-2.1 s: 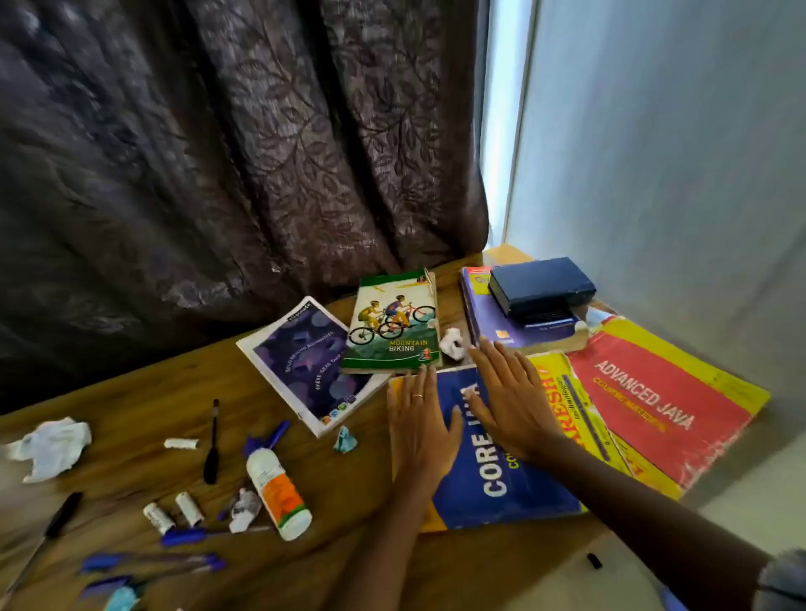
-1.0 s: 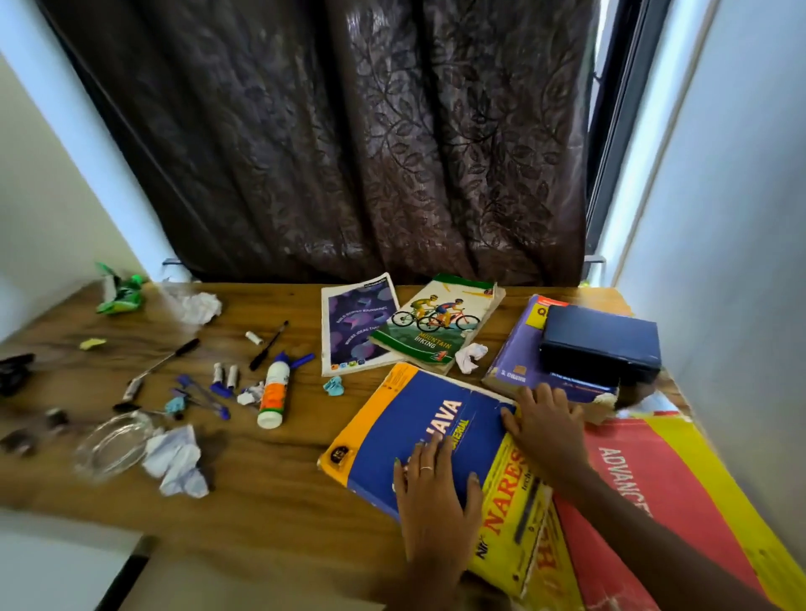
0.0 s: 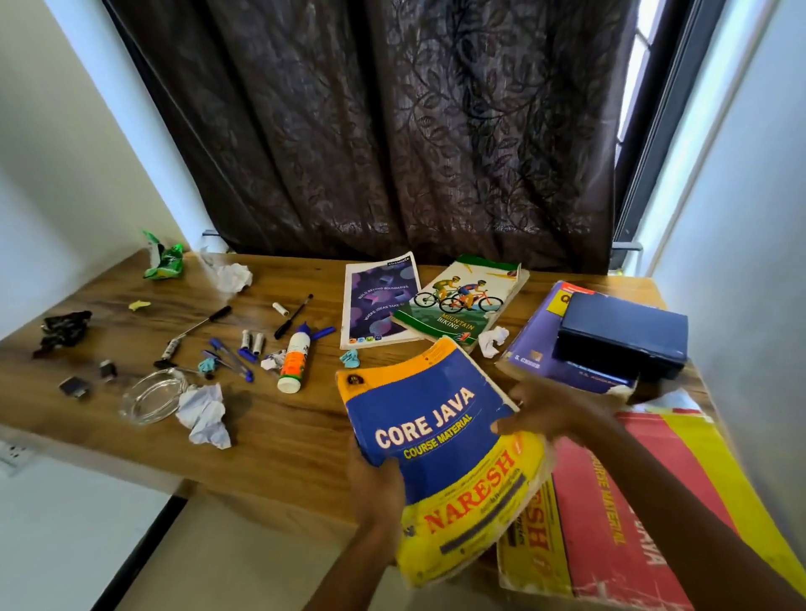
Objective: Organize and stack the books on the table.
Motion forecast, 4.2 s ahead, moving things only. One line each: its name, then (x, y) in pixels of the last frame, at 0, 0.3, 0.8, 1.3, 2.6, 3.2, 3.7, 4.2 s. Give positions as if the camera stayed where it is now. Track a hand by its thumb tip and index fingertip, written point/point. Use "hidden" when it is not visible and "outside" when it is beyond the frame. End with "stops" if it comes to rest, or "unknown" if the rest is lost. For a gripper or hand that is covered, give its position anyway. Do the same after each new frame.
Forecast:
blue and yellow Core Java book: (441, 451) (420, 456) (420, 456) (462, 477) (462, 477) (462, 477) hidden hidden
red and yellow Advanced Java book: (642, 510) (642, 510) (642, 510) (653, 517) (570, 544) (433, 469) (413, 460) (400, 459)
left hand: (393, 451)/(374, 427) (364, 411)/(350, 405) (448, 453)/(415, 410) (566, 441)/(544, 396) (554, 458)/(516, 452) (367, 451)/(368, 454) (332, 468)/(336, 461) (316, 467)/(318, 461)
right hand: (490, 428)/(494, 417) (461, 508)/(452, 480) (472, 494)/(472, 485) (555, 541)/(548, 549) (639, 596)/(631, 591) (505, 454)/(504, 447) (464, 442)/(471, 432) (440, 441)/(457, 433)

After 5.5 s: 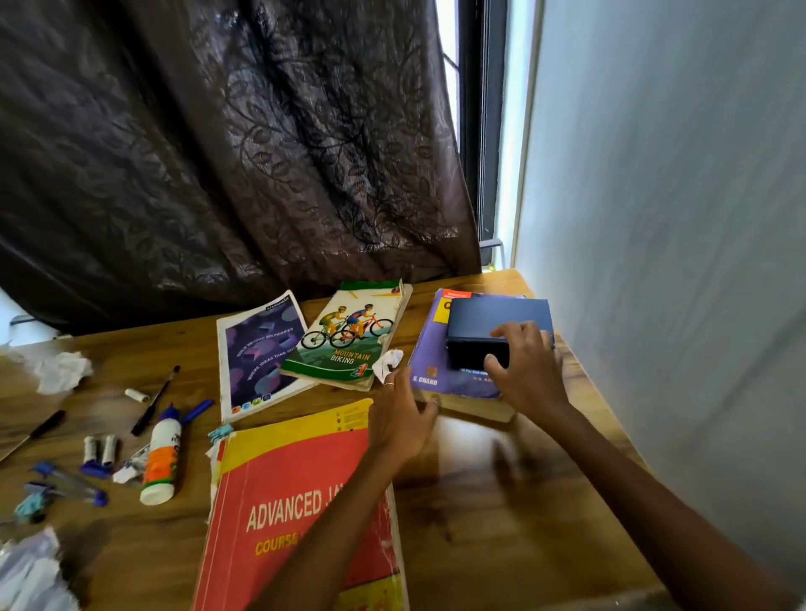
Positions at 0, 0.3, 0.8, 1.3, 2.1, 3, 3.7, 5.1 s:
red and yellow Advanced Java book: (302, 517) (302, 517) (302, 517) (302, 517) (302, 517) (302, 517) (355, 605) (448, 580)
thick dark blue hardcover book: (499, 328) (499, 326) (498, 330) (571, 407) (580, 420) stops
purple Quantitative Aptitude book: (456, 365) (459, 359) (465, 356) (478, 350) (450, 374) (235, 546) (247, 549) (440, 473)
left hand: (434, 395)/(408, 361) (439, 374)/(407, 360) (441, 369)/(402, 360) (450, 374)/(415, 371) (371, 330)/(365, 333) (199, 602)/outside (205, 607)/(182, 591) (393, 510)/(379, 494)
right hand: (491, 354)/(497, 334) (453, 342)/(466, 304) (452, 346)/(462, 292) (516, 378)/(585, 348) (516, 411)/(511, 433) (334, 505)/(333, 476) (387, 526)/(395, 499) (429, 520)/(433, 463)

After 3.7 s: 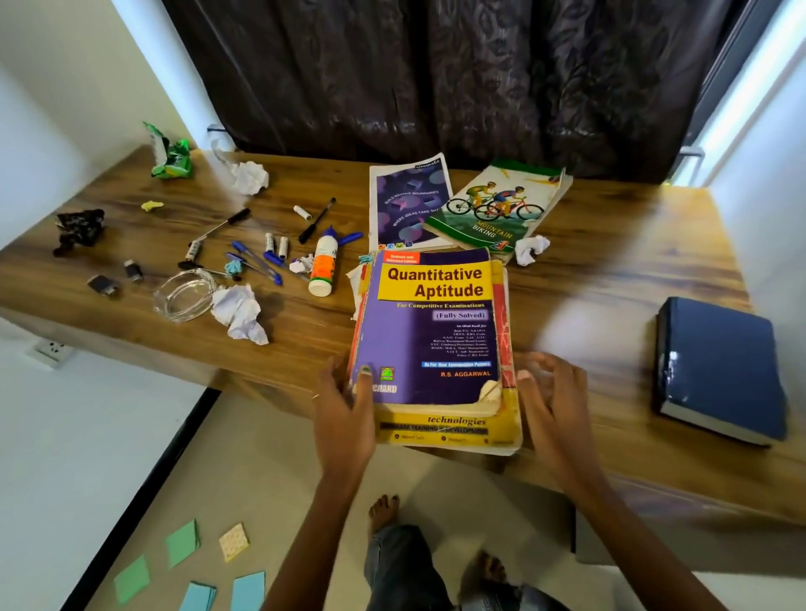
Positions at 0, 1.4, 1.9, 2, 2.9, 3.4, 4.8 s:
red and yellow Advanced Java book: (447, 426) (541, 435) (537, 430) (536, 432) (571, 435) stops
purple Quantitative Aptitude book: (428, 330) (571, 341) (572, 337) (578, 343) (595, 342) stops
green Mountain Biking notebook: (500, 208) (500, 208) (500, 208) (500, 208) (492, 196) (444, 152) (390, 241)
purple and white Classmate notebook: (411, 204) (411, 204) (411, 204) (411, 204) (411, 204) (411, 204) (406, 176)
left hand: (366, 368)/(346, 355) (527, 359)/(506, 348) (477, 314)/(463, 304) (463, 301)/(446, 285) (382, 246)/(381, 231) (383, 222)/(400, 227) (384, 251)/(385, 254)
right hand: (522, 367)/(528, 354) (560, 378)/(574, 338) (512, 341)/(520, 304) (487, 323)/(495, 285) (455, 239)/(464, 208) (428, 184)/(431, 170) (448, 211)/(450, 225)

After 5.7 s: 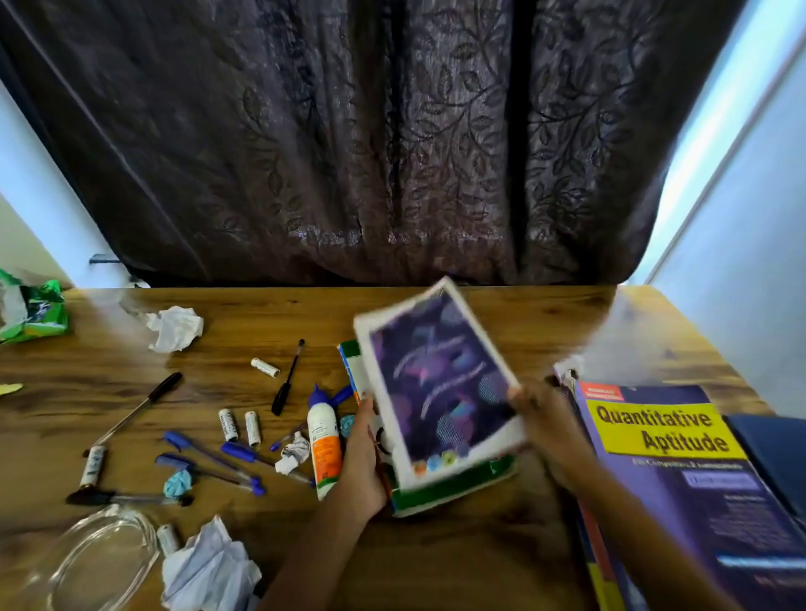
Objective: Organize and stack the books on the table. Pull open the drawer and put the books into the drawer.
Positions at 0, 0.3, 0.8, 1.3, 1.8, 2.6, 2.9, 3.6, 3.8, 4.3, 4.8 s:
green Mountain Biking notebook: (447, 489) (348, 375) (399, 349) (471, 279) hidden hidden hidden hidden hidden hidden hidden
purple and white Classmate notebook: (437, 382) (429, 423) (477, 435) (467, 397) (454, 476) (465, 479) stops
left hand: (381, 392)/(406, 397) (417, 425)/(411, 416) (443, 447)/(435, 425) (424, 414)/(404, 379) (442, 475)/(393, 430) outside outside outside outside outside outside
right hand: (512, 392)/(506, 408) (496, 431)/(495, 407) (516, 422)/(512, 403) (502, 424)/(511, 398) (480, 506)/(493, 447) outside outside outside outside outside outside

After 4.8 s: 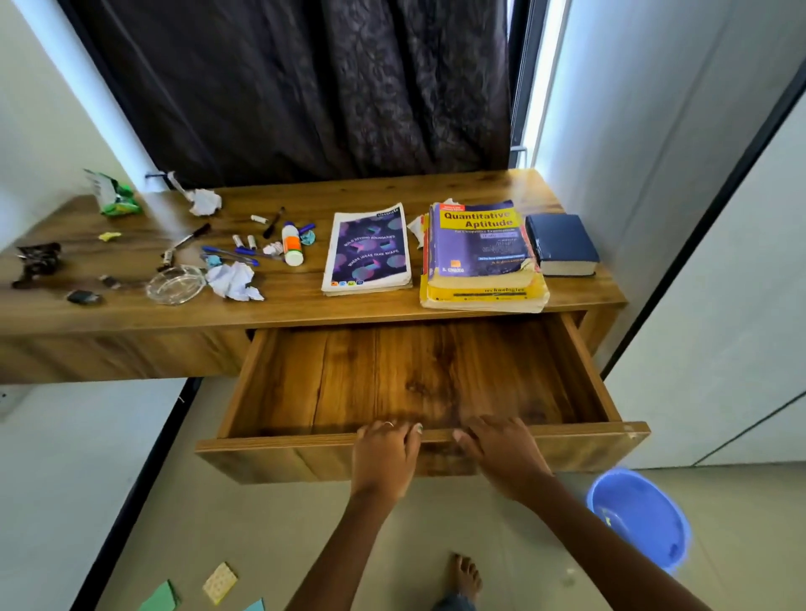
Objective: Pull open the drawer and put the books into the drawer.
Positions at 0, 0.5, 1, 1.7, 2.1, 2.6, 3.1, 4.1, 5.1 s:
blue and yellow Core Java book: hidden hidden hidden hidden hidden hidden hidden (450, 243) (457, 290)
red and yellow Advanced Java book: (485, 292) (485, 292) (485, 292) (487, 293) (482, 303) (490, 346) (490, 352) (459, 253) (459, 307)
purple Quantitative Aptitude book: (479, 242) (479, 242) (479, 242) (478, 243) (475, 250) (480, 289) (479, 293) (460, 332) (452, 367)
wooden drawer: (422, 441) (423, 508) (422, 512) (384, 431) stops
left hand: (415, 424)/(414, 442) (416, 496)/(417, 511) (419, 474)/(423, 482) (437, 273)/(419, 271) (449, 258)/(432, 276) (461, 303)/(443, 324) (454, 302)/(448, 306) (445, 344)/(419, 330) (422, 370)/(402, 348)
right hand: (456, 426)/(461, 429) (467, 503)/(465, 488) (461, 490)/(471, 502) (527, 252)/(534, 273) (504, 265)/(526, 275) (518, 311)/(535, 310) (514, 293)/(515, 306) (492, 349)/(507, 317) (473, 373)/(489, 345)

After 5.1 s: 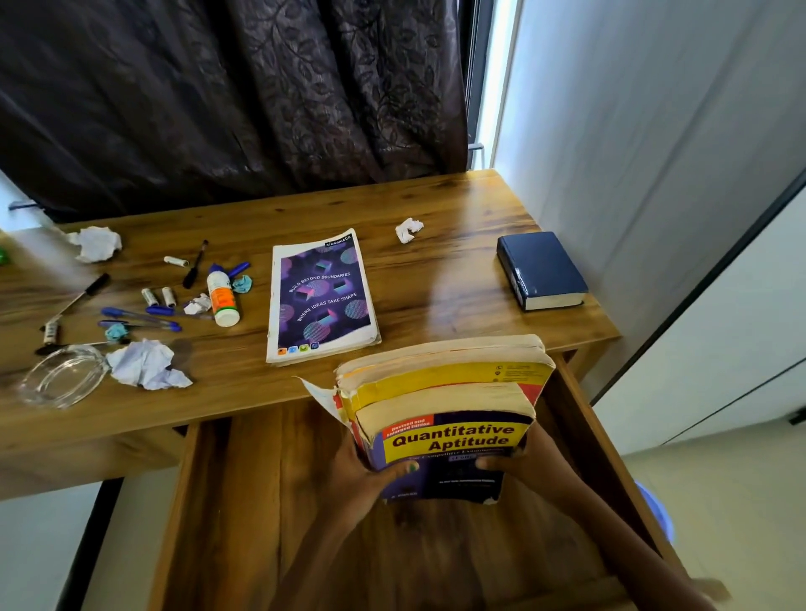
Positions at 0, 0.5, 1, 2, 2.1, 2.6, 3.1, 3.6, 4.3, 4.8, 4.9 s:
red and yellow Advanced Java book: (447, 378) (435, 382) (442, 411) (495, 396) (494, 396) (484, 396) stops
purple Quantitative Aptitude book: (447, 451) (462, 505) (468, 526) (527, 503) stops
purple and white Classmate notebook: (321, 296) (321, 296) (321, 296) (321, 296) (321, 296) (321, 296) (321, 296) (318, 295) (354, 374) (361, 441) (361, 452)
left hand: (414, 468)/(383, 431) (420, 506)/(409, 491) (428, 516)/(412, 512) (522, 518)/(453, 490) (521, 518)/(449, 483) (513, 531)/(450, 478) (419, 454)/(405, 436) (295, 360)/(257, 346) (307, 442)/(303, 448) (334, 478)/(326, 458) (327, 460)/(321, 445)
right hand: (476, 463)/(486, 414) (501, 502)/(496, 462) (499, 516)/(492, 497) (498, 484)/(506, 436) (497, 495)/(507, 438) (439, 464)/(436, 416) (420, 426)/(421, 425) (360, 332)/(364, 325) (425, 407)/(420, 415) (394, 449)/(397, 438) (392, 452)/(392, 429)

